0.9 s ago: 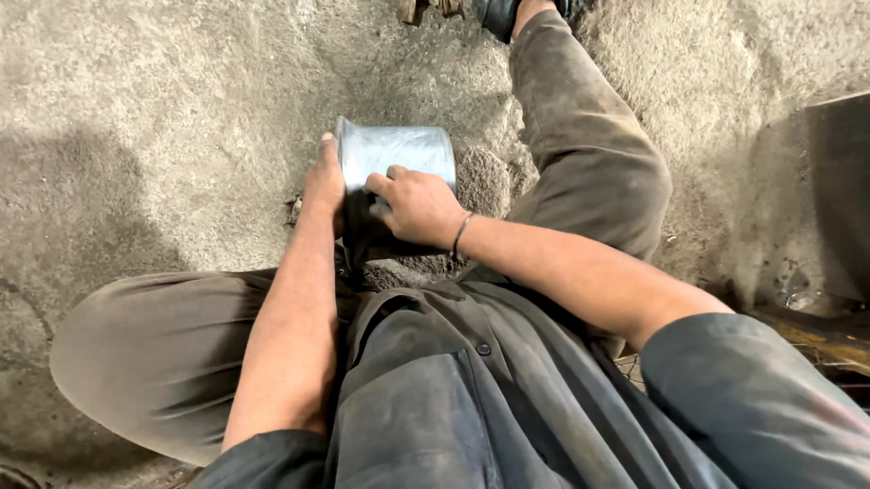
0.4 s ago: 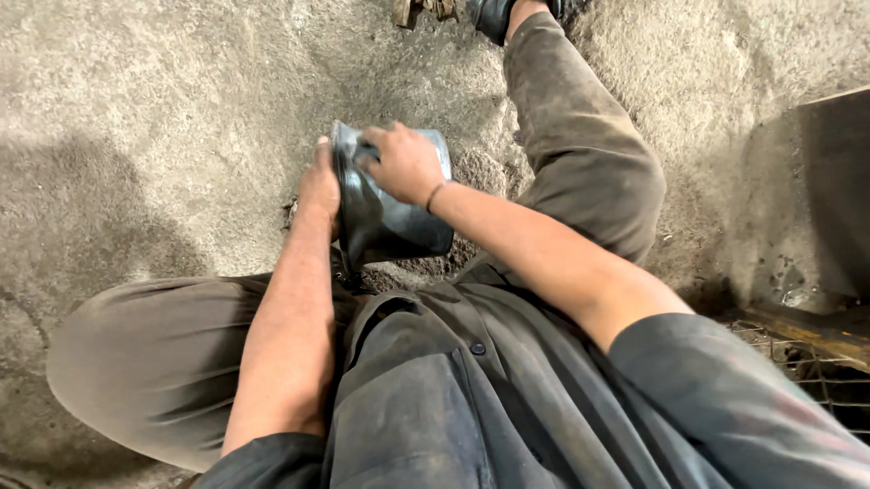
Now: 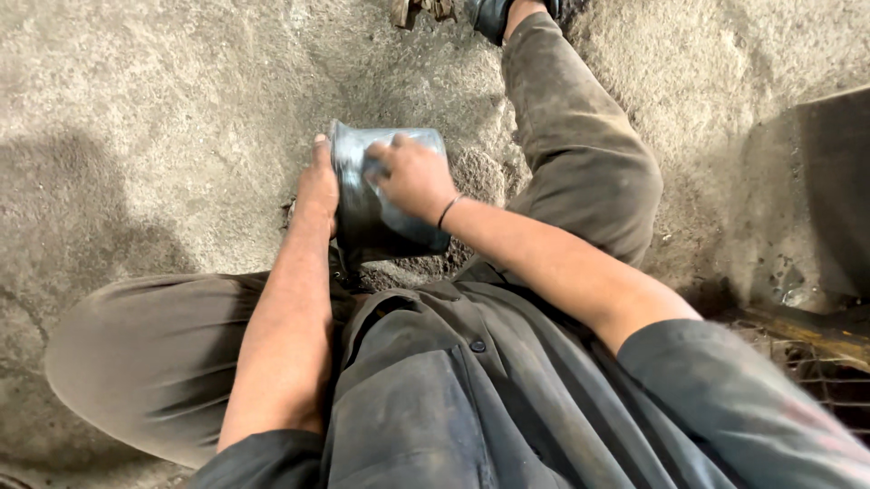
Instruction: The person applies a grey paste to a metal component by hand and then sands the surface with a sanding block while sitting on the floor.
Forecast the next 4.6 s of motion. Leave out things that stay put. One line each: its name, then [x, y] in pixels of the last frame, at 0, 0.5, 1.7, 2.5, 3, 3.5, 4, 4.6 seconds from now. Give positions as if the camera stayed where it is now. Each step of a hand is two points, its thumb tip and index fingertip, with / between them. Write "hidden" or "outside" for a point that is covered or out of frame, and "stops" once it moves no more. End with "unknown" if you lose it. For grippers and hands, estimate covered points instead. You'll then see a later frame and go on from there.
small dark sanding block: [374, 164] [369, 192] [376, 215] [390, 163] [372, 212] [368, 175] [379, 169] [409, 161]
right hand: [371, 186]/[368, 168] [373, 204]/[366, 187] [376, 214]/[365, 205] [382, 185]/[383, 167] [374, 207]/[367, 190] [367, 190]/[362, 174] [375, 178]/[373, 156] [396, 177]/[397, 154]

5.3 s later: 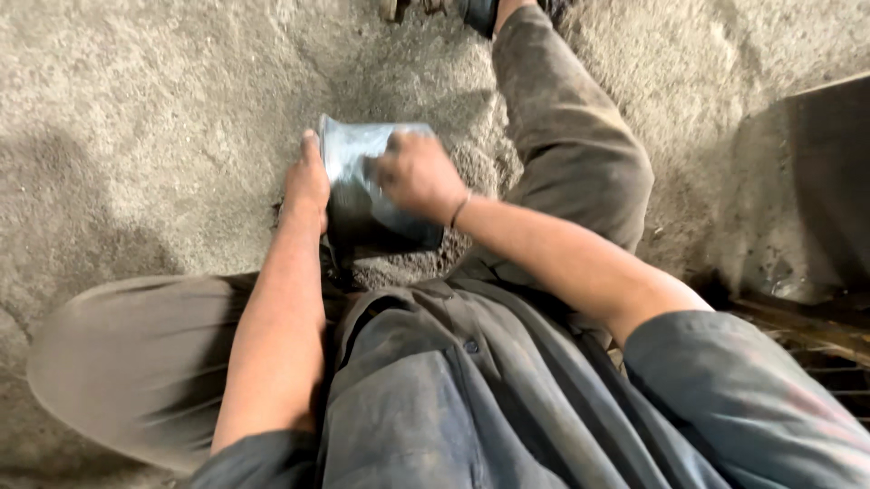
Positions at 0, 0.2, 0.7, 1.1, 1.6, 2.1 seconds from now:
small dark sanding block: [377, 170] [381, 151] [394, 189] [401, 198] [413, 158] [407, 181]
right hand: [381, 180]/[367, 172] [377, 174]/[372, 156] [399, 188]/[387, 170] [400, 194]/[381, 174] [407, 179]/[402, 157] [408, 197]/[399, 172]

